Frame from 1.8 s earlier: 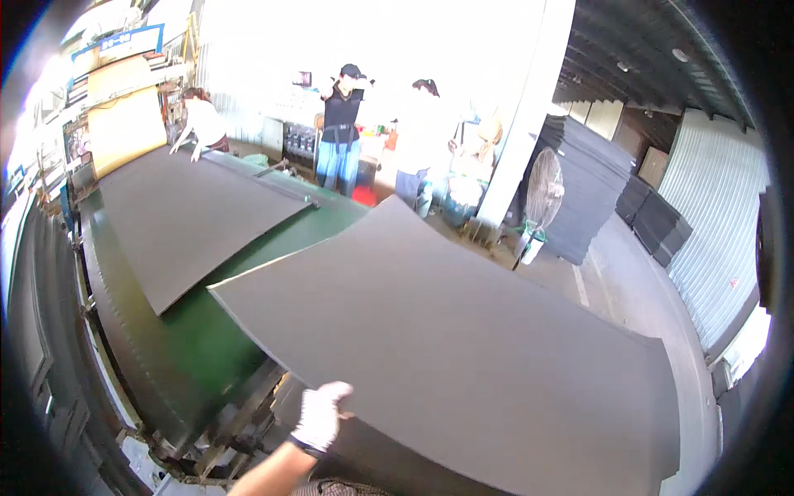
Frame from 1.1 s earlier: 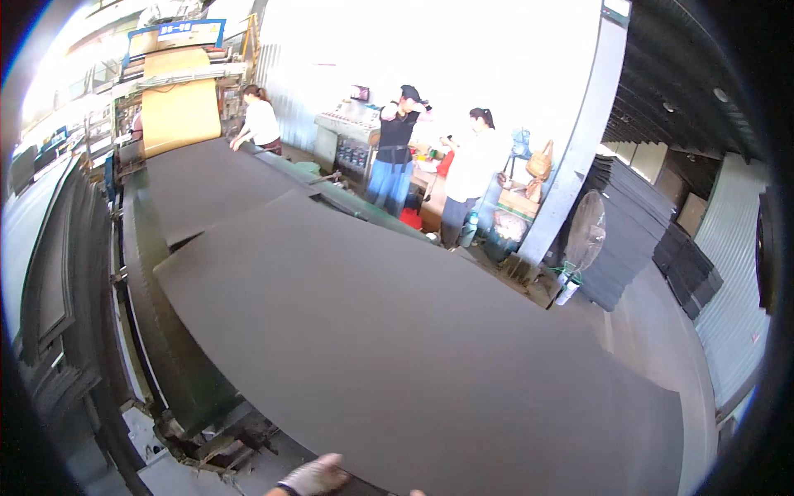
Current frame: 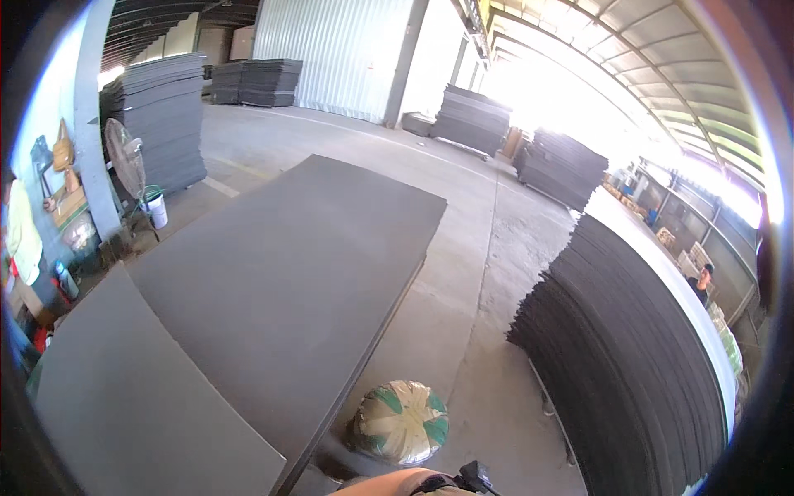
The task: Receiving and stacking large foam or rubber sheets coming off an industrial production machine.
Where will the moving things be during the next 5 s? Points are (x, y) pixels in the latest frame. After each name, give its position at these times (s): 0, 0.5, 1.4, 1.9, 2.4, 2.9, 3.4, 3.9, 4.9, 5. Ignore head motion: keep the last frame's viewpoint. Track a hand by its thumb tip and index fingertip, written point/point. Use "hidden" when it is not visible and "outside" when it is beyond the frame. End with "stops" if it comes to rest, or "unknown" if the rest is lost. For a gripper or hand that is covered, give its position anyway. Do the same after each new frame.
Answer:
large dark gray foam sheet: (292, 273) (292, 273) (165, 414) (123, 459) (116, 479) hidden hidden hidden hidden hidden
large dark gray foam sheet: hidden hidden hidden hidden hidden hidden (215, 256) (215, 256) (144, 388) (118, 351)
left hand: outside outside (263, 468)/(264, 455) unknown
right hand: outside/(236, 489) (292, 457)/(276, 451) (310, 428)/(299, 416) (381, 348)/(369, 355) (266, 467)/(265, 474) (293, 366)/(288, 373) (305, 345)/(294, 341) outside (276, 416)/(263, 410) (250, 375)/(246, 368)

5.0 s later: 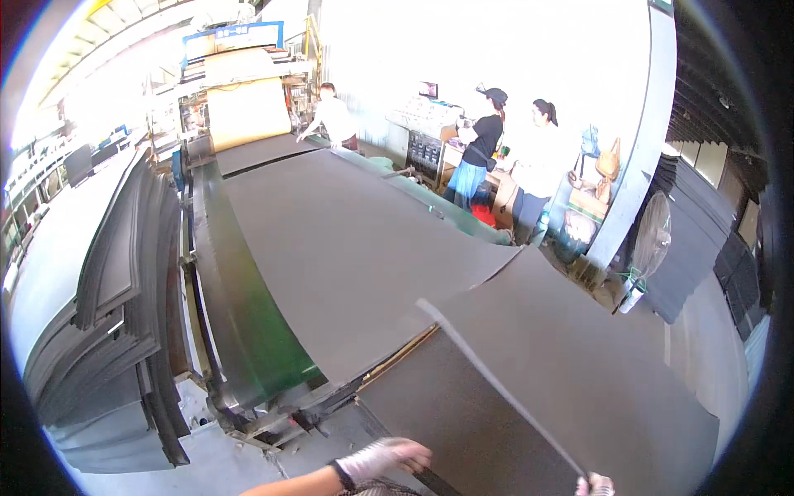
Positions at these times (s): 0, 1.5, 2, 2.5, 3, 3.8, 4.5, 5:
large dark gray foam sheet: (583, 360) (490, 346) (451, 309) (410, 288) (355, 265) (328, 224) stops
large dark gray foam sheet: (453, 415) (453, 415) (453, 415) (453, 415) (453, 415) (453, 415) (523, 421) (536, 392)
left hand: (418, 451)/(426, 454) (401, 432)/(418, 432) (420, 440)/(423, 443) (385, 412)/(392, 412) (384, 407)/(392, 410) (367, 402)/(371, 405) (438, 442)/(425, 453) (425, 422)/(433, 410)
right hand: (575, 482)/(584, 478) (464, 494)/(453, 491) outside outside/(498, 495) (565, 473)/(534, 456) (424, 430)/(437, 405) outside/(485, 478) unknown

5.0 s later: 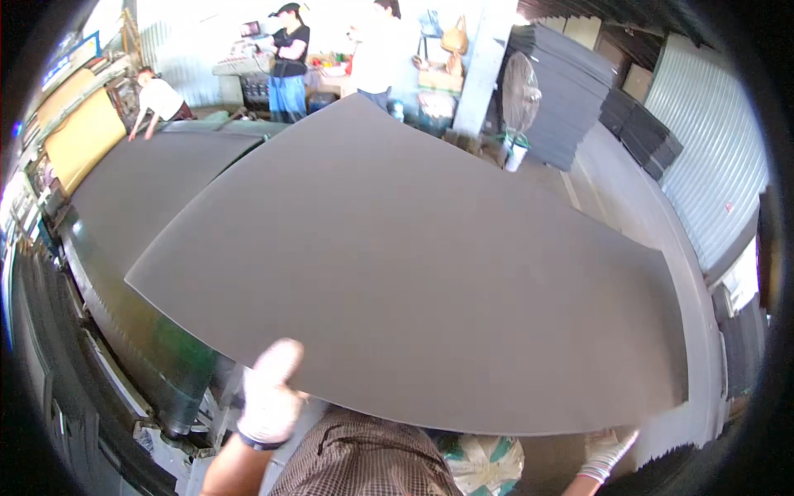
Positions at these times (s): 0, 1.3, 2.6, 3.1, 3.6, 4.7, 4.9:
large dark gray foam sheet: (409, 273) (186, 240) (115, 239) (59, 180) stops
large dark gray foam sheet: hidden hidden (388, 260) (471, 236) (414, 250) (252, 224) (236, 222)
left hand: (286, 360)/(297, 341) (213, 326)/(222, 322) (259, 373)/(259, 367) (362, 412)/(374, 388) (322, 328)/(327, 333) (298, 365)/(310, 361) (281, 356)/(294, 351)
right hand: (640, 428)/(615, 423) (502, 414)/(512, 395) (402, 400)/(395, 371) (482, 366)/(491, 361) (603, 428)/(582, 420) (591, 406)/(583, 390) (608, 401)/(595, 386)

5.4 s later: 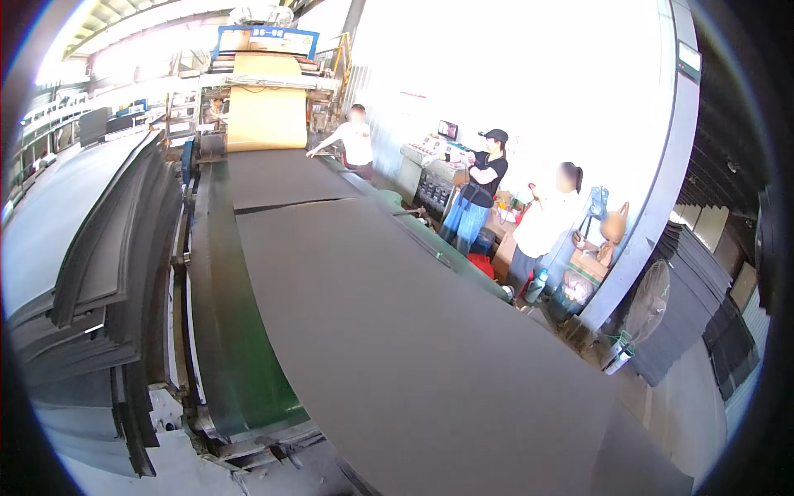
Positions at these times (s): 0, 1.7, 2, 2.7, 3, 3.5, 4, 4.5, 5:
large dark gray foam sheet: (403, 329) (306, 203) stops
large dark gray foam sheet: (639, 459) (613, 470) (596, 441) (499, 405) (481, 394) (508, 371) (507, 442) (423, 399) (342, 222)
left hand: outside outside (403, 401)/(403, 401) outside (402, 487)/(405, 487) outside outside (326, 445)/(323, 449) outside

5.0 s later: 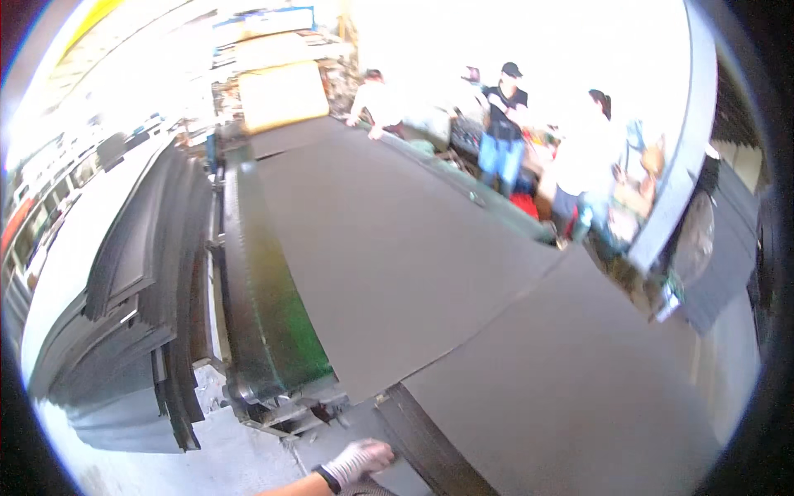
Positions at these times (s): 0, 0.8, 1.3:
large dark gray foam sheet: (558, 384) (547, 333) (489, 334)
left hand: (385, 455)/(388, 453) (449, 375)/(452, 376) (307, 372)/(322, 369)

